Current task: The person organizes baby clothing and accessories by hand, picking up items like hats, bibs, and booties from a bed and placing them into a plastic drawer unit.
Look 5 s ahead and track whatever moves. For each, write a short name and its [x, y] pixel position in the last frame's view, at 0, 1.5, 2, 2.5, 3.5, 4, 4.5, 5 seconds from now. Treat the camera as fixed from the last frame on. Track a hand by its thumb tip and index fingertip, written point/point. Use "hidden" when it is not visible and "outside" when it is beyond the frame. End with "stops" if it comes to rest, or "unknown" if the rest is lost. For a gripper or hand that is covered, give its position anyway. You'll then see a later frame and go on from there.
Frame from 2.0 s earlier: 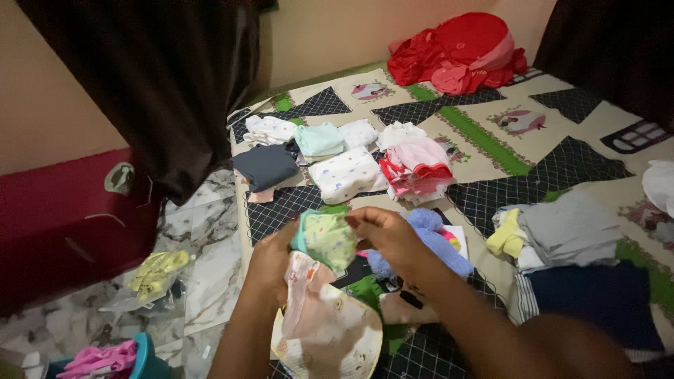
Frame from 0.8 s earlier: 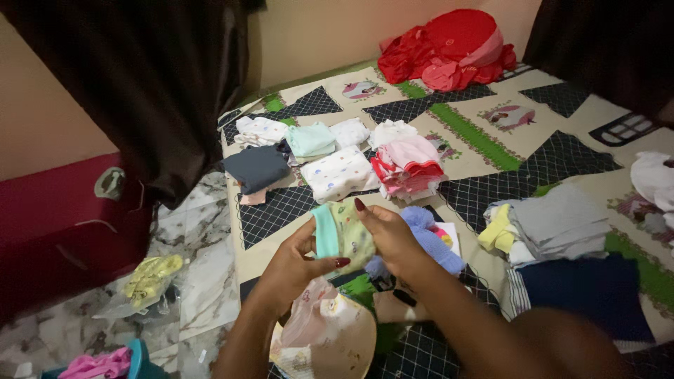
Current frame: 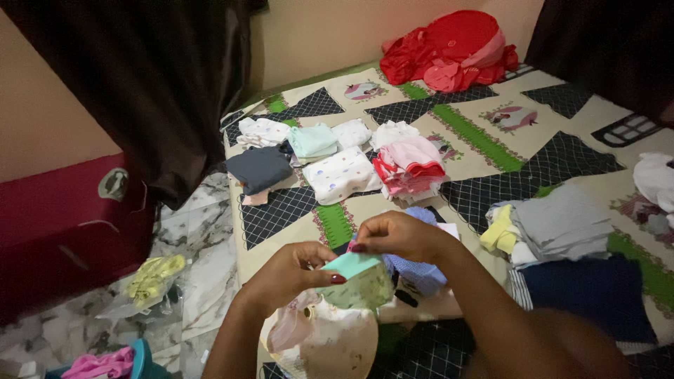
green baby hat with mint cuff: [357, 282] [357, 277] [371, 270] [341, 240] [313, 234] [349, 264] [382, 266] [349, 260]
pink printed baby hat: [290, 328] [317, 302] [292, 320] [290, 311] [286, 295] [317, 296] [321, 314] [272, 305]
left hand: [340, 282]/[340, 270] [333, 247]/[341, 223] [336, 274]/[338, 274] [321, 249]/[315, 245] [286, 229]/[278, 233] [325, 261]/[315, 249] [346, 260]/[354, 245] [312, 262]/[314, 263]
right hand: [360, 248]/[360, 254] [352, 244]/[353, 248] [372, 243]/[377, 243] [364, 241]/[370, 234] [337, 247]/[337, 234] [354, 229]/[359, 234] [364, 222]/[372, 233] [366, 229]/[370, 231]

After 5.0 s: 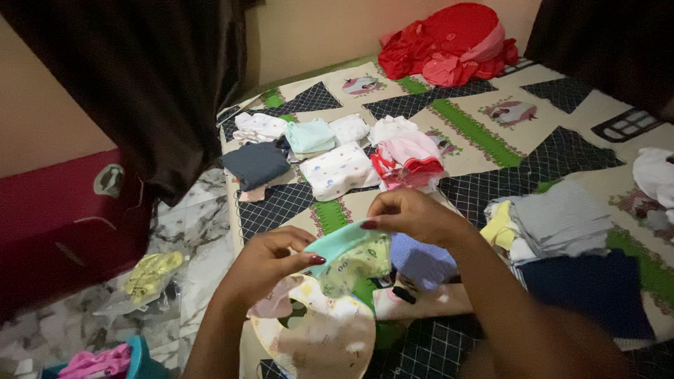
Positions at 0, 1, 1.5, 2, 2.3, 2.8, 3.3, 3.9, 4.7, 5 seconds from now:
green baby hat with mint cuff: [351, 257] [319, 239] [310, 240] [310, 242] [310, 244] [313, 246] [316, 249] [322, 233] stops
pink printed baby hat: [274, 301] [293, 308] [296, 309] [298, 311] [300, 312] [302, 307] [297, 304] [317, 262] [341, 252] [351, 257]
left hand: [314, 258]/[316, 260] [311, 256]/[291, 271] [307, 254]/[293, 265] [303, 261]/[300, 260] [304, 262]/[300, 260] [313, 267]/[301, 261] [309, 248]/[301, 250] [297, 213]/[303, 218] [344, 247]/[343, 270] [351, 256]/[354, 262]
right hand: [368, 226]/[372, 228] [338, 246]/[356, 244] [330, 252]/[334, 251] [332, 260]/[334, 256] [333, 259]/[335, 256] [342, 259]/[344, 258] [349, 248]/[342, 240] [341, 249]/[341, 247] [361, 232]/[355, 228] [353, 238]/[345, 236]

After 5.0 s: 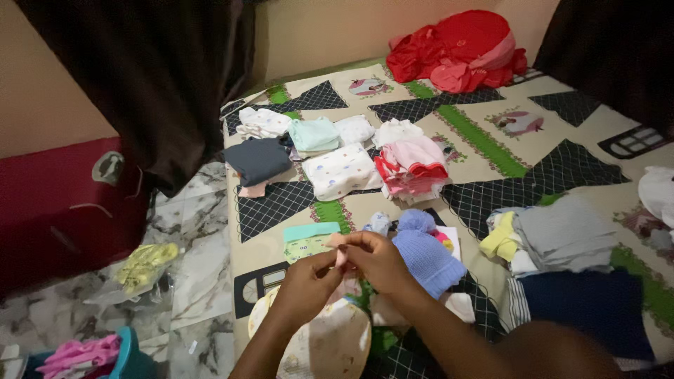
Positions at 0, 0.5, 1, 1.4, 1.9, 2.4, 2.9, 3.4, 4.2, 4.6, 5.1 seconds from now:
pink printed baby hat: [341, 263] [332, 264] [319, 262] [331, 271] [324, 255] [324, 254] [329, 302] [318, 287] [317, 268] [327, 271] [325, 268]
left hand: [341, 263]/[344, 268] [327, 253]/[333, 250] [297, 251]/[306, 256] [323, 258]/[318, 255] [291, 251]/[297, 236] [292, 247]/[309, 244] [311, 291]/[304, 290] [296, 282]/[288, 290] [290, 292]/[299, 285] [322, 275]/[306, 249] [302, 258]/[303, 251]
right hand: [343, 245]/[336, 242] [347, 246]/[337, 250] [346, 252]/[342, 247] [346, 255]/[341, 254] [351, 248]/[347, 242] [363, 238]/[353, 223] [341, 297]/[340, 276] [348, 281]/[338, 271] [342, 260]/[338, 253] [337, 254]/[334, 235] [334, 267]/[333, 247]

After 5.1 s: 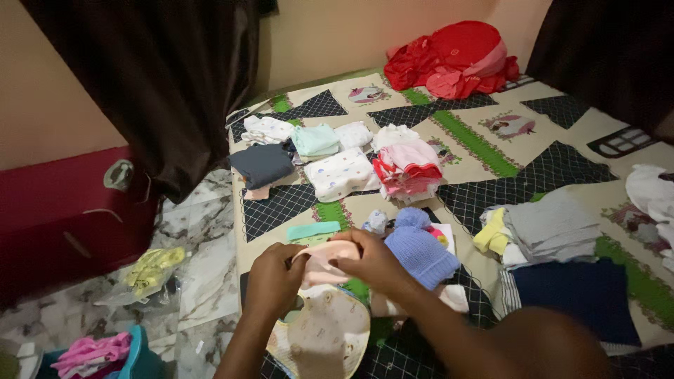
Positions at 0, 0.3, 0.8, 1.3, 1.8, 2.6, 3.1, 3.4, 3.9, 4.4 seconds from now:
green baby hat with mint cuff: [313, 232] [313, 232] [313, 232] [313, 232] [313, 232] [313, 232] [313, 232] [290, 246] [312, 239] [295, 241]
pink printed baby hat: [326, 263] [330, 268] [324, 274] [359, 292] [324, 297] [315, 304] [322, 289] [264, 276] [251, 259] [250, 258]
left hand: [304, 254]/[306, 248] [309, 265]/[314, 255] [300, 266]/[298, 250] [349, 294]/[340, 284] [317, 270]/[322, 276] [302, 273]/[309, 278] [299, 276]/[305, 278] [260, 243]/[268, 237] [242, 227]/[244, 225] [238, 225]/[240, 220]
right hand: [335, 262]/[334, 244] [354, 259]/[349, 241] [341, 259]/[332, 241] [358, 259]/[354, 259] [344, 261]/[330, 262] [355, 268]/[349, 272] [351, 278]/[355, 279] [318, 249]/[316, 236] [291, 247]/[293, 220] [327, 231]/[316, 220]

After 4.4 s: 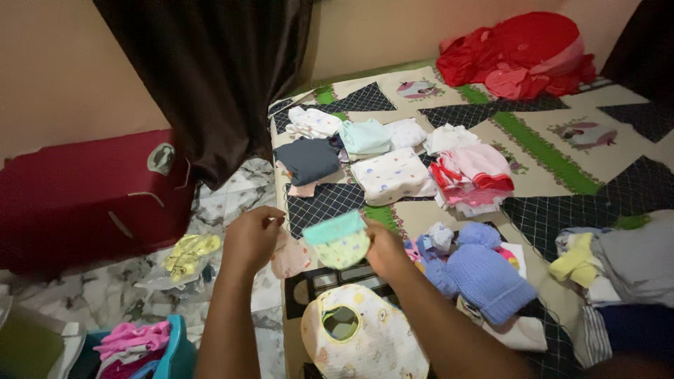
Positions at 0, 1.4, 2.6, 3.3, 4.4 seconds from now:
green baby hat with mint cuff: [337, 240] [358, 259] hidden hidden hidden
pink printed baby hat: [290, 255] [330, 246] [359, 259] [342, 262] [345, 252]
blue knitted pom-pom hat: [483, 276] [483, 276] [483, 276] [483, 276] [475, 265]
left hand: [280, 219]/[281, 213] [311, 239]/[320, 227] [333, 250]/[340, 238] [331, 263]/[323, 235] [377, 301]/[370, 264]
right hand: [367, 229]/[355, 217] [350, 220]/[344, 220] [367, 235]/[365, 231] [347, 253]/[350, 225] [456, 255]/[463, 219]

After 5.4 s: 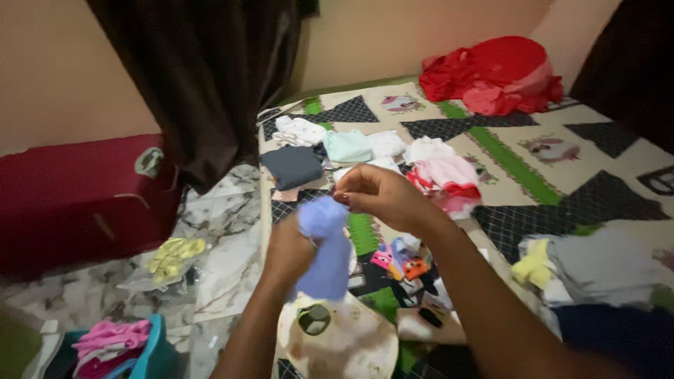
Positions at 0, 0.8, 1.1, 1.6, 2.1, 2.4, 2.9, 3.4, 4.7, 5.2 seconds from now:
blue knitted pom-pom hat: [323, 248] [277, 204] [274, 215] [95, 318] stops
white plastic packet: hidden hidden hidden outside outside outside outside outside [60, 206] [239, 262]
left hand: [329, 228]/[318, 208] [272, 214]/[282, 216] [275, 226]/[276, 229] [7, 309]/outside outside unknown
right hand: [342, 197]/[338, 191] [332, 248]/[344, 229] [317, 235]/[322, 215] [217, 277]/[214, 252] outside outside outside outside outside [197, 248]/[235, 235]

